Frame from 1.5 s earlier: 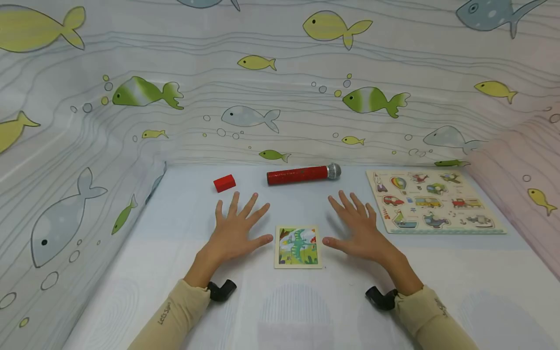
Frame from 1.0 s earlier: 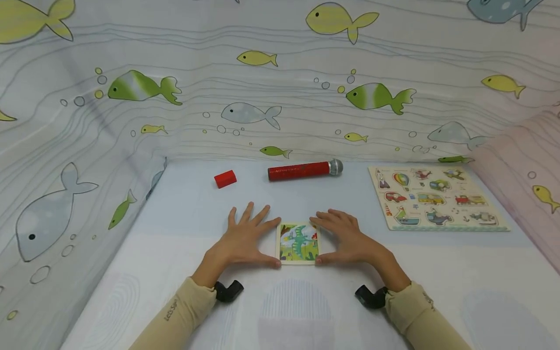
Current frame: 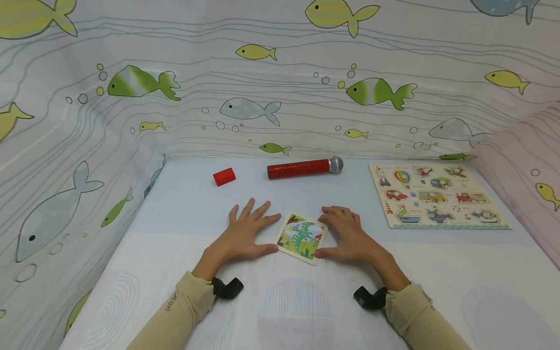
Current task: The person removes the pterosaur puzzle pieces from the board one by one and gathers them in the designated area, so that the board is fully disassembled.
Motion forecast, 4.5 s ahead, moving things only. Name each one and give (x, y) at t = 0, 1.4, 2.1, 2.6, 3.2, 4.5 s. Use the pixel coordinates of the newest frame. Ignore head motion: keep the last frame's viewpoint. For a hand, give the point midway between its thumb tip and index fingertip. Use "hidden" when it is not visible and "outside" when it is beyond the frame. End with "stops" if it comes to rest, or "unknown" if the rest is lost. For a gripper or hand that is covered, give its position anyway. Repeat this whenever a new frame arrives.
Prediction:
left hand: (274, 231) (288, 236) (288, 236) unknown
right hand: (312, 238) (308, 229) (299, 231) (298, 231) (298, 231) (299, 225)

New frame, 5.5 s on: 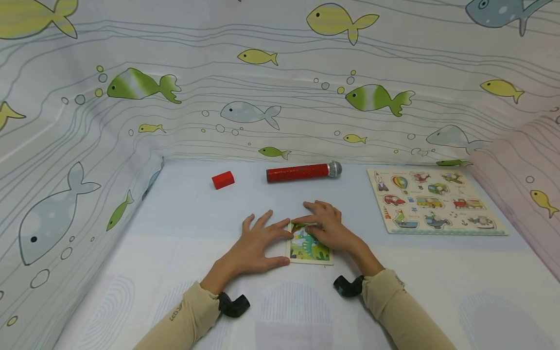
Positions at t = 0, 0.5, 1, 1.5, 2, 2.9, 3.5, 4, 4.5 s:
brown and green corner puzzle piece: (297, 228) (297, 227) (297, 227) (302, 221) (321, 213) (322, 212) (321, 206) (321, 197) (321, 194)
right hand: (295, 226) (294, 226) (291, 225) (298, 216) (316, 208) (321, 211) (319, 206) (319, 196) (319, 193)

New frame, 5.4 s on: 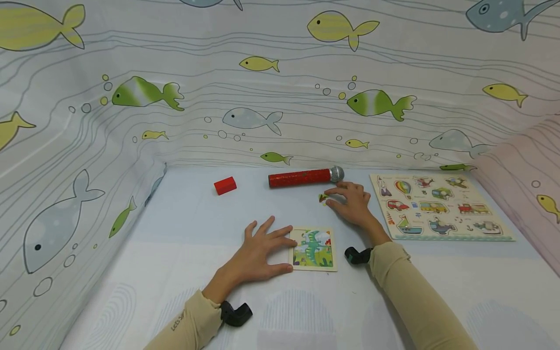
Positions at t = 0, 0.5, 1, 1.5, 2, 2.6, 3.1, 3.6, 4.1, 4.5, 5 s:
right hand: (322, 197) (325, 194) (331, 190) (334, 203) (310, 234) (305, 237) (304, 237) (304, 238) (304, 235) (307, 236) (309, 235)

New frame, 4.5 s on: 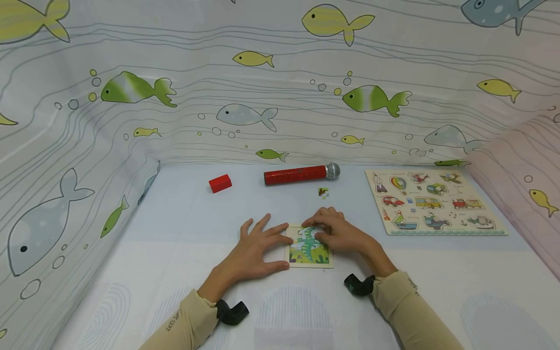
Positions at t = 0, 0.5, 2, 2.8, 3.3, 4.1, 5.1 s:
teal and white puzzle piece: (308, 232) (308, 232) (323, 212) (335, 209) (336, 207) (340, 197) (338, 193)
right hand: (303, 233) (305, 232) (321, 210) (333, 205) (335, 204) (339, 193) (338, 194)

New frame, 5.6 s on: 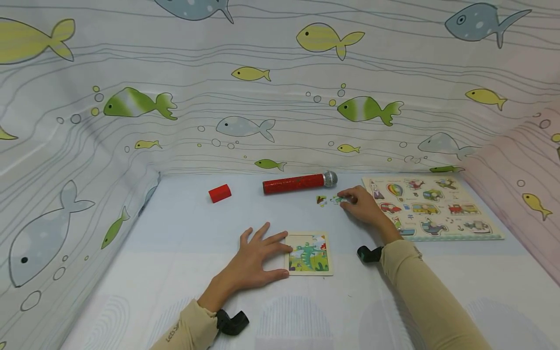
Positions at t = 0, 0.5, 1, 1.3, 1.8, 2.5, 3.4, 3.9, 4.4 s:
right hand: (336, 201) (336, 200) (337, 198) (337, 200) (319, 227) (311, 248) (310, 248) (311, 239) (312, 236)

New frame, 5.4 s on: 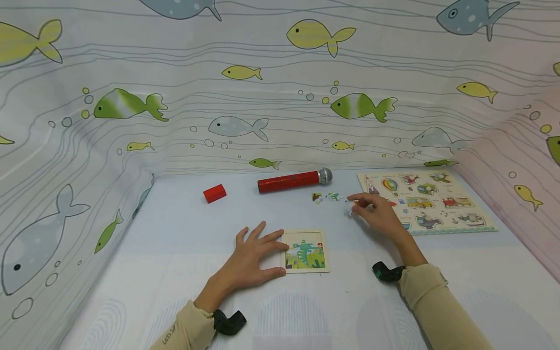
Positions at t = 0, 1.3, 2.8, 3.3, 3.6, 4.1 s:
pale blue and red corner puzzle piece: (351, 208) (350, 196) stops
right hand: (345, 204) (346, 197) (346, 192) (335, 200) (318, 215) (295, 242)

